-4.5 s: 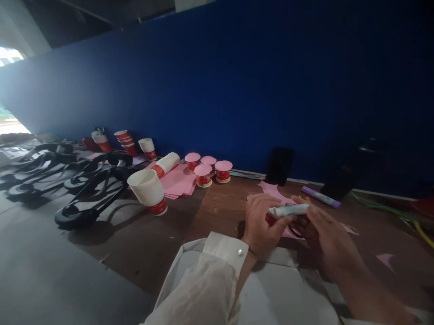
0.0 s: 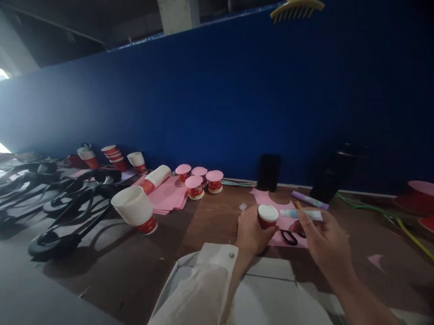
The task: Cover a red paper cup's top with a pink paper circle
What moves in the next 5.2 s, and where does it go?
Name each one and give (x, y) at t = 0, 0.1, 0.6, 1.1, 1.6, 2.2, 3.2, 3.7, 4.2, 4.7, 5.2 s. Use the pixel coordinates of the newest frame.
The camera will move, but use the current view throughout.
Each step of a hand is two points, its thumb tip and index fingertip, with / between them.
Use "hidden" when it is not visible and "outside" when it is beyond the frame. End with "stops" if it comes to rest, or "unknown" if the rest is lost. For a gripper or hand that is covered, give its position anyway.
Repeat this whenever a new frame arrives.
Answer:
white and blue glue tube: (302, 214) (303, 215) (297, 218) (297, 218) (296, 220) (294, 220) (293, 221) (289, 224) (296, 217) (293, 221) (292, 218)
right hand: (298, 209)/(300, 214) (297, 210)/(299, 215) (291, 214)/(295, 217) (291, 215)/(294, 215) (291, 216)/(293, 218) (287, 218)/(291, 219) (286, 218)/(291, 220) (280, 222)/(284, 222) (288, 217)/(292, 217) stops

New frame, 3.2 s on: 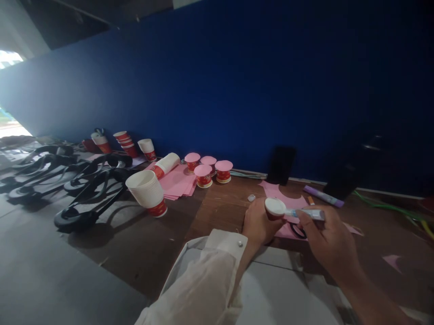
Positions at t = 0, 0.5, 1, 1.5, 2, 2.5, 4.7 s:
right hand: (299, 211)/(304, 213) (292, 214)/(296, 215) (302, 210)/(305, 210) (298, 212)/(303, 214) (297, 209)/(302, 213) (300, 210)/(305, 214) (303, 211)/(301, 196)

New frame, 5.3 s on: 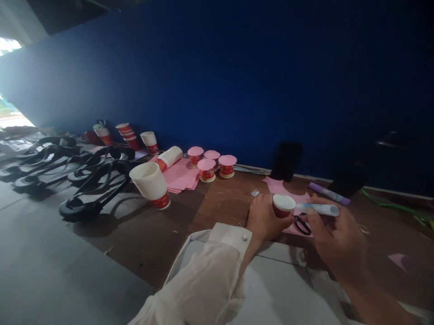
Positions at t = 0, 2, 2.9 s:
white and blue glue tube: (319, 209) (315, 206) (305, 209)
left hand: (296, 219)/(282, 202) (296, 216)/(274, 200) (288, 213)/(268, 198)
right hand: (307, 208)/(310, 200) (307, 204)/(306, 198) (299, 208)/(300, 207)

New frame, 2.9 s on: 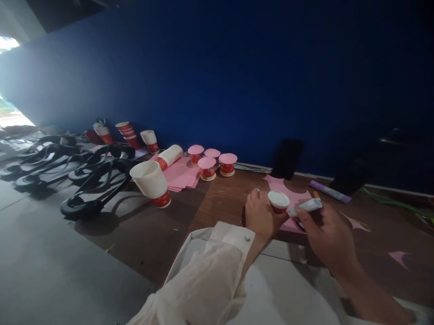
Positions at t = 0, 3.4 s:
white and blue glue tube: (307, 207) (320, 206)
left hand: (289, 211)/(269, 197) (293, 217)/(287, 202)
right hand: (300, 206)/(301, 205) (307, 202)/(309, 200)

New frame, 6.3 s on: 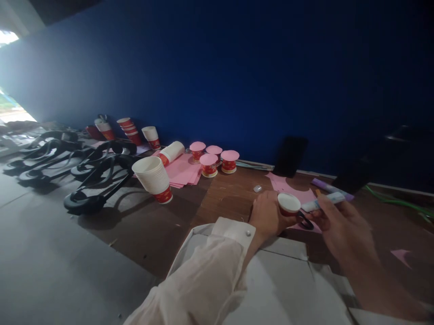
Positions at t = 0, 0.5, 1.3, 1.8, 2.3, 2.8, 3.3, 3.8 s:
right hand: (317, 192)/(316, 197) (310, 197)/(316, 196) (311, 199)/(318, 204) (311, 200)/(316, 208) (316, 198)/(316, 210) (313, 199)/(315, 203) stops

